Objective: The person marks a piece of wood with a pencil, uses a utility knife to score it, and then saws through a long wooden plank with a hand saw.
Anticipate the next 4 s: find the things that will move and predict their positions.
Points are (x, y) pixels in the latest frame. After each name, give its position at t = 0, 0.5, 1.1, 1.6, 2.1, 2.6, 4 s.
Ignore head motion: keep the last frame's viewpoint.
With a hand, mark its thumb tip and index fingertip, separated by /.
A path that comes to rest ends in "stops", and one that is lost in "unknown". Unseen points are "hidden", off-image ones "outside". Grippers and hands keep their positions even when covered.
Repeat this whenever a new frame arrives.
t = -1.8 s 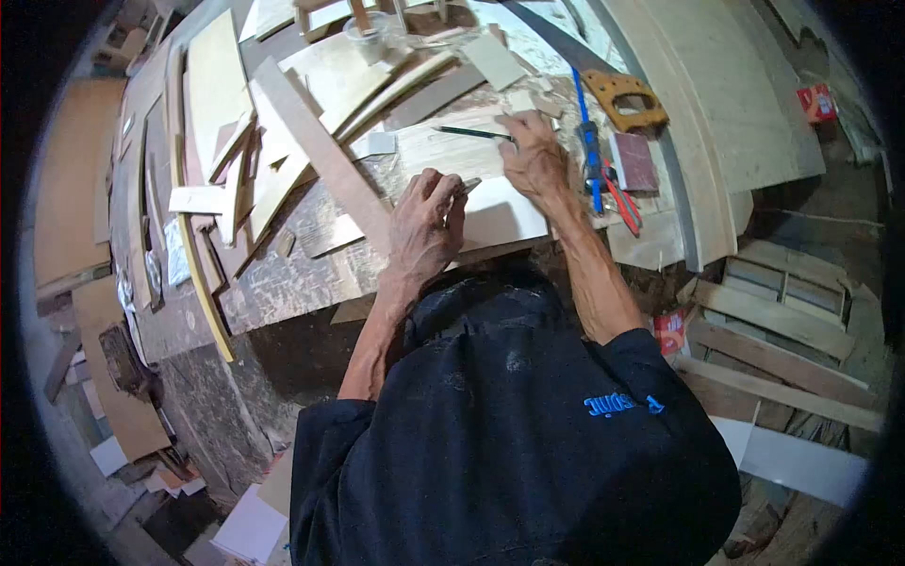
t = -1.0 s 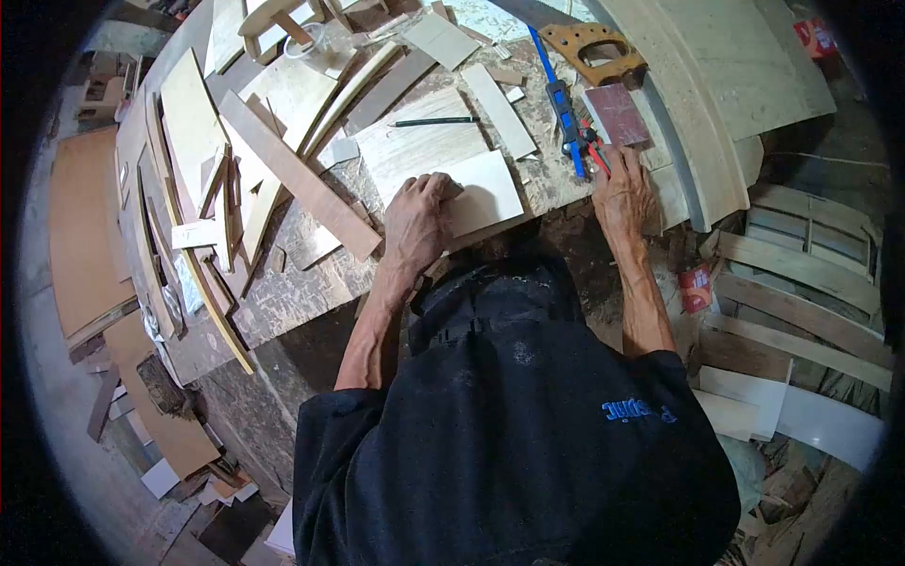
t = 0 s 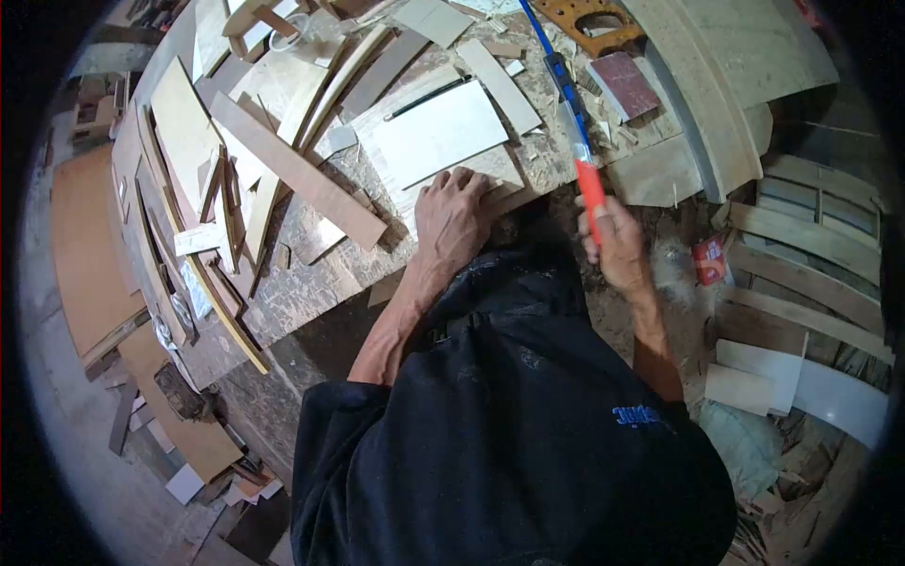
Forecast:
red utility knife: (587, 177) (546, 199) (554, 201) (531, 174) (499, 172) (491, 180) (497, 174)
small brown plywood piece: (491, 188) (492, 185) (497, 189) (502, 221) (502, 235) (493, 237) (495, 224)
left hand: (482, 206)/(483, 184) (482, 206)/(484, 181) (481, 195)/(481, 176) (503, 200)/(519, 190) (496, 195)/(520, 184) (494, 205)/(514, 191) (501, 195)/(512, 187)
right hand: (596, 208)/(580, 205) (568, 212)/(537, 235) (568, 216)/(548, 225) (547, 200)/(543, 194) (516, 201)/(520, 181) (498, 197)/(506, 177) (520, 200)/(524, 188)

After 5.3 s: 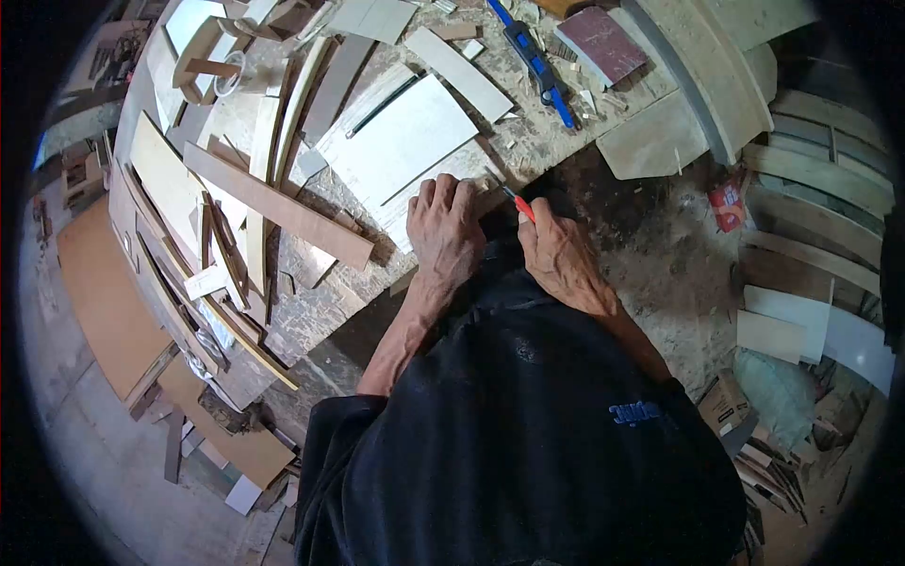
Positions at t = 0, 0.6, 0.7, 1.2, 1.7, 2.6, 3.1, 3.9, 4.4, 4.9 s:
red utility knife: (520, 205) (515, 202) (522, 201) (512, 205) (511, 209) (524, 214) (534, 185) (539, 182) (531, 152) (503, 65)
small brown plywood piece: (484, 195) (484, 191) (485, 192) (485, 192) (485, 193) (488, 197) (473, 203) (469, 182) (471, 192) (441, 157)
left hand: (470, 209)/(472, 193) (470, 211)/(473, 189) (470, 210)/(473, 190) (469, 211)/(473, 187) (470, 210)/(472, 188) (469, 214)/(473, 190) (476, 212)/(477, 212) (467, 192)/(462, 176) (446, 166)/(474, 148) (432, 160)/(424, 132)
right hand: (521, 222)/(535, 219) (516, 218)/(527, 212) (522, 218)/(533, 215) (514, 225)/(527, 218) (515, 229)/(528, 220) (529, 231)/(537, 224) (490, 206)/(491, 185) (524, 191)/(535, 188) (491, 166)/(486, 148) (500, 79)/(513, 59)

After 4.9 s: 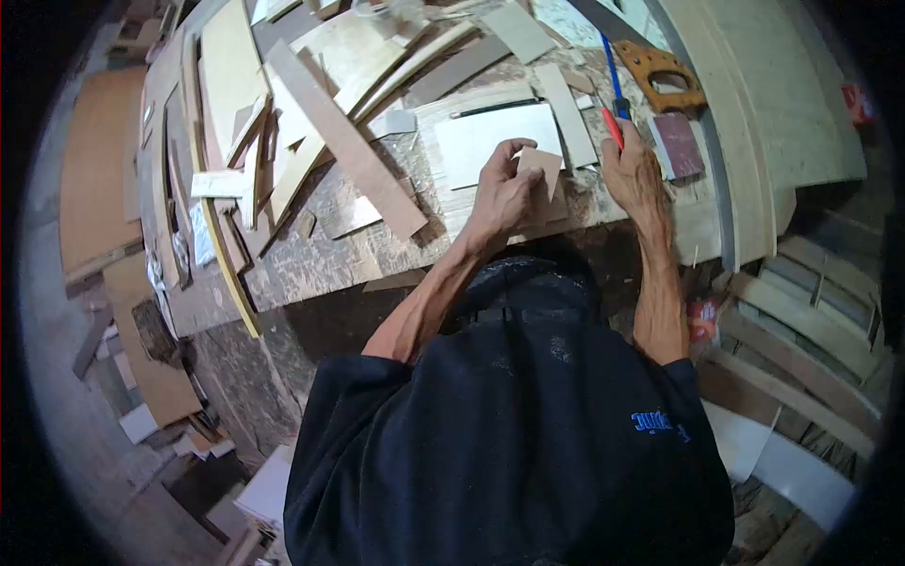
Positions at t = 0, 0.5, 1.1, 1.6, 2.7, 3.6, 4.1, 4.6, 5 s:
red utility knife: (612, 127) (566, 124) (612, 107) (604, 109) (509, 55) (486, 90) (437, 78) (372, 138) (384, 141)
small brown plywood piece: (539, 173) (521, 131) (577, 107) (576, 93) stops
white rectangular panel: (488, 143) (488, 143) (488, 143) (488, 143) (430, 61) (369, 94) stops
dark pencil: (493, 108) (493, 108) (493, 108) hidden hidden (480, 108) (444, 113) (409, 120) (381, 127)
long brown plank: (345, 139) (345, 139) (344, 137) (401, 128) (328, 248) (372, 232) (375, 235) (373, 240) (395, 221)
left hand: (536, 170)/(534, 146) (492, 131)/(462, 107) (347, 169)/(373, 142) (414, 149)/(427, 99) (365, 226)/(314, 189) (425, 216)/(394, 174) (434, 220)/(410, 181) (434, 218)/(411, 182) (459, 204)/(442, 163)
right hand: (609, 137)/(619, 127) (536, 142)/(538, 144) (587, 118)/(598, 121) (580, 122)/(597, 124) (466, 79)/(476, 70) (482, 110)/(482, 88) (441, 93)/(439, 81) (380, 150)/(371, 128) (506, 102)/(508, 78)

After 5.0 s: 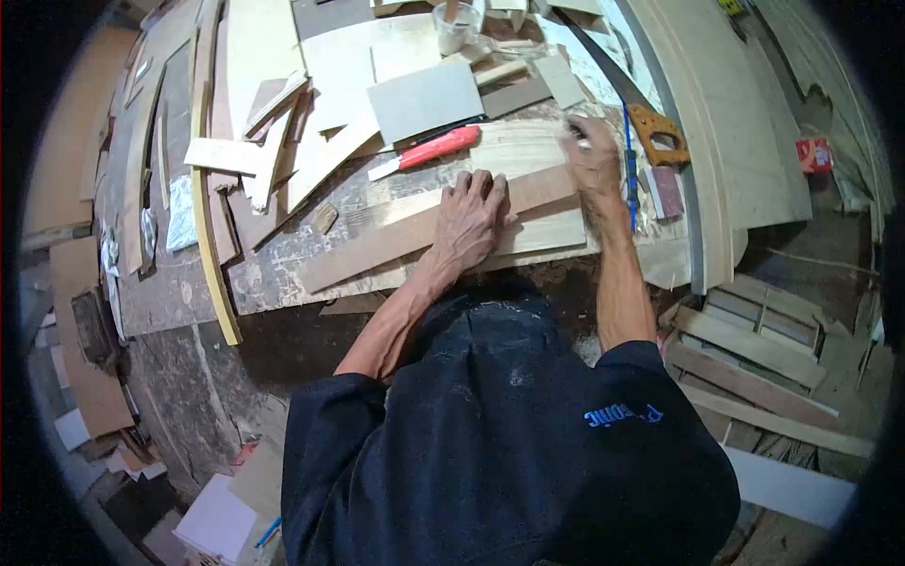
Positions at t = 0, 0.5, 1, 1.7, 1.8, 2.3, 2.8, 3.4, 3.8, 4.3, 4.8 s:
small brown plywood piece: (599, 140) (599, 140) (599, 140) (606, 137) (606, 132) (565, 93) stops
long brown plank: (441, 226) (499, 209) (533, 213) (520, 212) (520, 211) (518, 210) (520, 211) (522, 210) (534, 211) stops
short pale wood strip: (588, 154) (588, 154) (588, 154) (597, 139) (597, 135) (574, 109) (579, 109) stops
left hand: (511, 217)/(503, 178) (548, 215)/(561, 181) (584, 224)/(583, 193) stops
right hand: (565, 138)/(568, 119) (655, 203)/(668, 190) (634, 179)/(642, 167) (598, 158)/(622, 134) (598, 159)/(621, 132) (580, 121)/(586, 90) (587, 125)/(592, 97) (669, 156)/(668, 160) (672, 230)/(680, 206) (687, 189)/(689, 189) (679, 158)/(679, 155)

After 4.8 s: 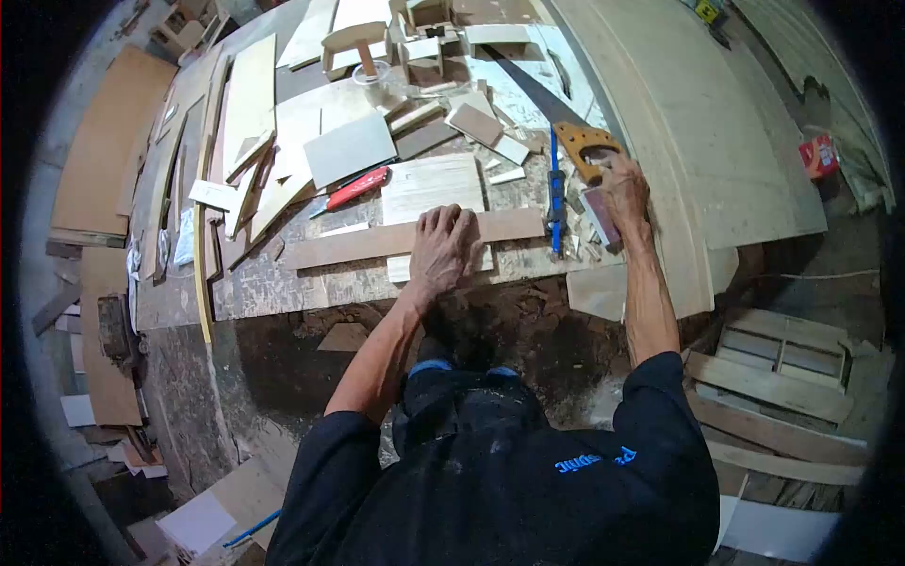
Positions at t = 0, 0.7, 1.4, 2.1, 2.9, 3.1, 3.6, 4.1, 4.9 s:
hand saw with wooden handle: (561, 117) (561, 120) (565, 121) (623, 213) (521, 308) (522, 312) (515, 308) (519, 325) (521, 344)
left hand: (480, 243)/(470, 211) (479, 243)/(471, 211) (479, 241)/(468, 209) (479, 242)/(467, 210) (469, 242)/(474, 211) (470, 246)/(475, 210) (487, 238)/(479, 216) (486, 220)/(476, 216) (491, 225)/(474, 213)
right hand: (606, 166)/(608, 163) (606, 161)/(612, 162) (585, 156)/(597, 153) (640, 282)/(632, 287) (525, 380)/(543, 368) (518, 389)/(538, 367) (511, 386)/(533, 361) (518, 406)/(537, 383) (520, 425)/(541, 403)

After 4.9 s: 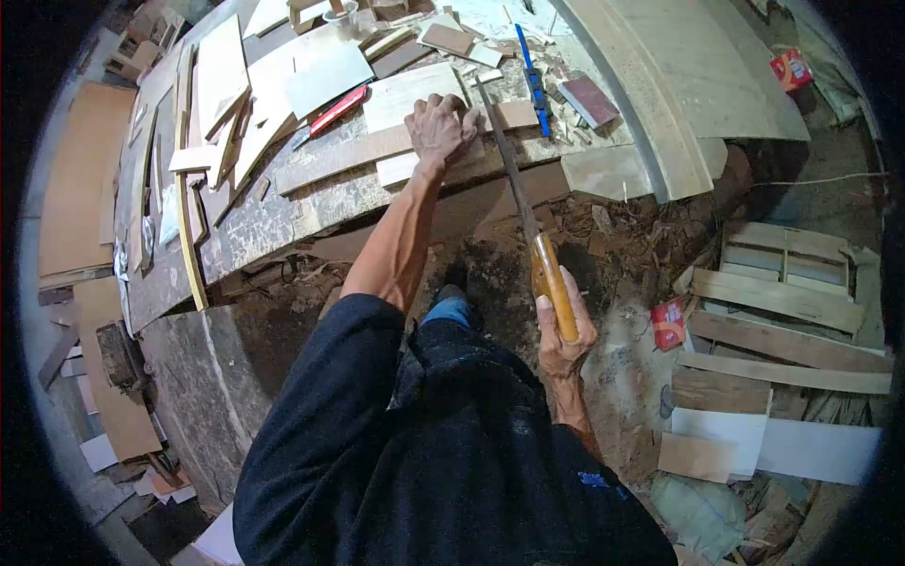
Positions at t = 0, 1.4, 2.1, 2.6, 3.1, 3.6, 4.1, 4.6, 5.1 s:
hand saw with wooden handle: (529, 222) (523, 227) (516, 223) (512, 219) (512, 216) (516, 227) (515, 217) (510, 200) (514, 203)
left hand: (477, 115)/(458, 109) (461, 145)/(458, 104) (458, 148)/(458, 112) (473, 112)/(459, 111) stops
right hand: (547, 297)/(564, 269) (541, 305)/(561, 277) (531, 297)/(549, 267) (525, 294)/(542, 265) (529, 293)/(541, 264) (535, 302)/(547, 272) (532, 291)/(544, 261) (528, 271)/(540, 242) (532, 274)/(542, 242)

